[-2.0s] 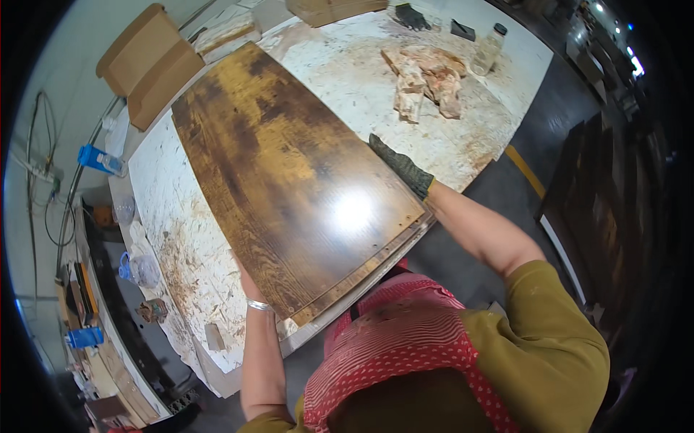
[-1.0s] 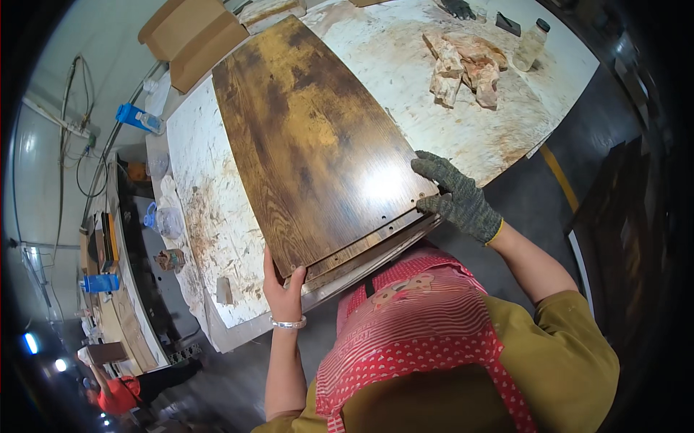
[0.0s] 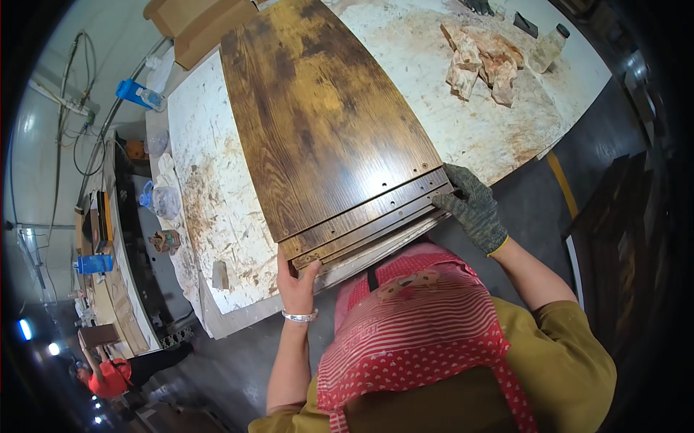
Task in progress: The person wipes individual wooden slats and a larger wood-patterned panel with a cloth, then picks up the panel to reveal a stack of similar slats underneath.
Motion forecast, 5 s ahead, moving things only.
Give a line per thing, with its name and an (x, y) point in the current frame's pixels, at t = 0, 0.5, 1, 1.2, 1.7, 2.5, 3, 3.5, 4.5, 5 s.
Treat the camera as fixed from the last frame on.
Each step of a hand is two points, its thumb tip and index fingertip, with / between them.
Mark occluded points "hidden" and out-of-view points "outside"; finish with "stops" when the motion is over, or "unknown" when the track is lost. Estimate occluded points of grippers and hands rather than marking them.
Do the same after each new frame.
stack of brown wood-patterned panels: (322, 128) (319, 126) (320, 123) (319, 123) (321, 120) (321, 120) (324, 116) (320, 117) (321, 103) (306, 78)
left hand: (317, 262)/(287, 238) (316, 260)/(284, 242) (315, 259)/(284, 242) (318, 263)/(287, 241) (321, 260)/(298, 239) (319, 259)/(298, 246) (329, 262)/(291, 242) (323, 255)/(291, 239) (325, 250)/(302, 238) (329, 252)/(314, 238)
right hand: (436, 200)/(440, 171) (432, 200)/(440, 171) (430, 206)/(437, 171) (434, 205)/(438, 175) (434, 212)/(440, 179) (431, 211)/(438, 178) (436, 213)/(439, 177) (429, 212)/(435, 179) (437, 199)/(441, 172) (443, 186)/(448, 169)

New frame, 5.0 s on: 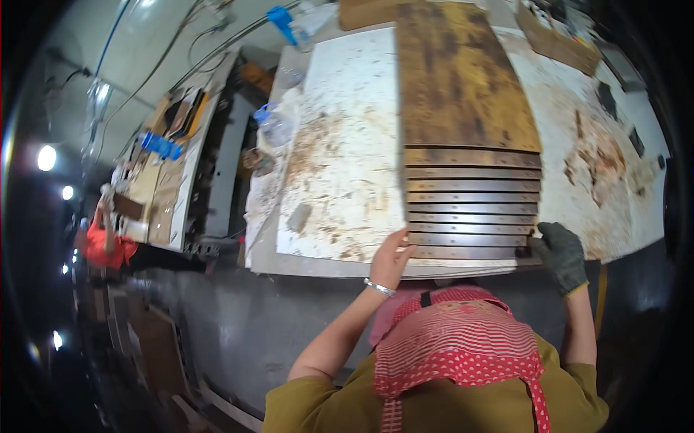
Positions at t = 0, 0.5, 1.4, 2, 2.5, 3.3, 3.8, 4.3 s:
small gray sanding pad: (298, 218) (302, 212) (288, 170) (269, 141) (249, 149) (260, 153) (263, 149) (252, 156)
flat wooden stick: hidden hidden (255, 164) (252, 151) (253, 150) (259, 157) (269, 155) (250, 162)
left hand: (413, 249)/(406, 230) (308, 228)/(296, 213) (251, 162)/(247, 160) (237, 147)/(238, 149) (241, 148)/(242, 149) (249, 168)/(249, 170) (257, 168)/(258, 172) (242, 177)/(241, 180)
right hand: (533, 241)/(541, 231) (326, 253)/(331, 242) (290, 172)/(305, 173) (280, 146)/(276, 131) (262, 145)/(252, 141) (268, 146)/(263, 150) (269, 141)/(265, 146) (261, 147)/(256, 154)

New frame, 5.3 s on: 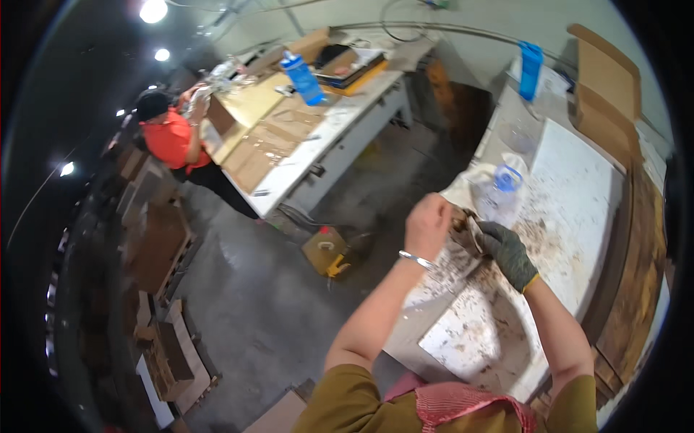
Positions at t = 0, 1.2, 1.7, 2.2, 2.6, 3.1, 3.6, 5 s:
small gray sanding pad: (475, 234) (493, 218) (510, 257) (565, 419) outside outside (515, 406) (564, 419)
left hand: (446, 205)/(442, 206) (437, 205)/(434, 203) (439, 206)/(435, 193) (588, 288)/(590, 280) (615, 301)/(622, 286) stops
right hand: (480, 231)/(478, 222) (502, 216)/(495, 210) (510, 279)/(511, 261) (567, 428)/(564, 415) outside outside/(551, 432) (503, 416)/(515, 408) (553, 429)/(566, 421)

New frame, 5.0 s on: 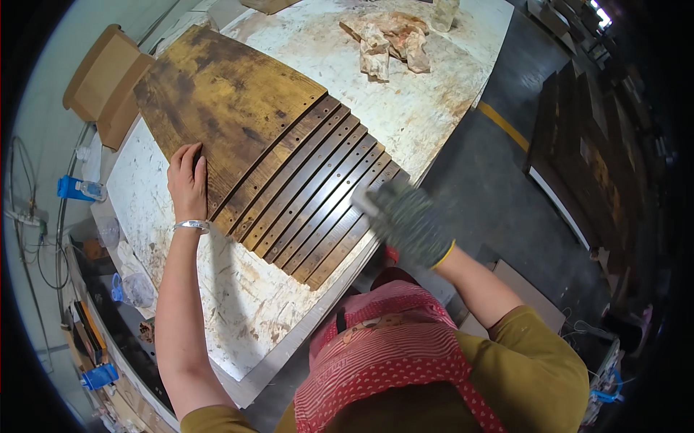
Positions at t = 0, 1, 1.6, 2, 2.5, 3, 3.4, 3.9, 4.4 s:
small gray sanding pad: (364, 201) (294, 264) (349, 176) (306, 228) (377, 143) (272, 262) (274, 251) (337, 168) (253, 247)
right hand: (377, 218)/(371, 195) (323, 264)/(308, 253) (371, 188)/(362, 169) (322, 242)/(307, 233) (395, 153)/(387, 141) (296, 263)/(287, 256) (301, 248)/(289, 235) (363, 172)/(354, 159) (280, 252)/(271, 243)

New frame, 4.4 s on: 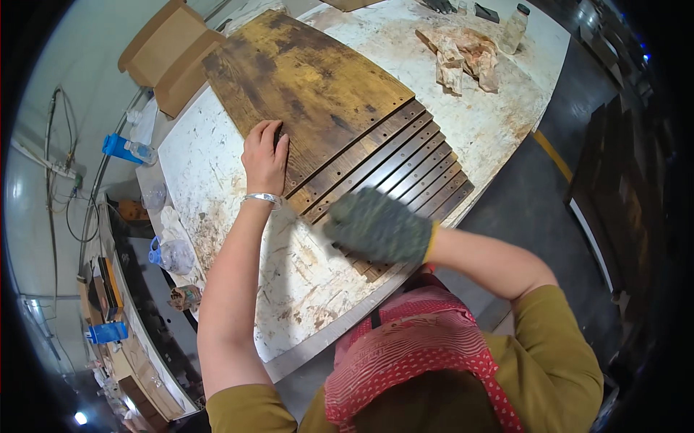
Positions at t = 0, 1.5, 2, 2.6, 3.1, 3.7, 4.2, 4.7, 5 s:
small gray sanding pad: (324, 231) (355, 185) (318, 199) (376, 149) (423, 113) (314, 161) (360, 123) (399, 93) (405, 93)
right hand: (350, 239)/(343, 230) (378, 192)/(371, 182) (352, 202)/(345, 188) (394, 163)/(386, 146) (429, 135)/(426, 111) (339, 180)/(332, 157) (310, 202)/(300, 191) (419, 104)/(415, 86) (414, 117)/(411, 93)

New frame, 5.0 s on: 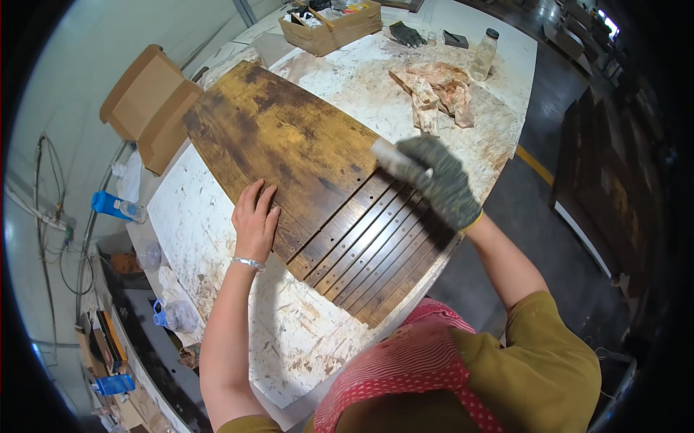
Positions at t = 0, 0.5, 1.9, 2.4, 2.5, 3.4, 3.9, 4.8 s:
small gray sanding pad: (388, 155) (357, 213) (364, 247) (439, 171) (450, 165) (410, 226) (454, 188) (344, 301)
right hand: (399, 177)/(394, 154) (384, 224)/(366, 203) (383, 264)/(360, 242) (439, 190)/(436, 177) (453, 176)/(453, 163) (423, 233)/(414, 225) (459, 201)/(454, 189) (362, 304)/(347, 299)

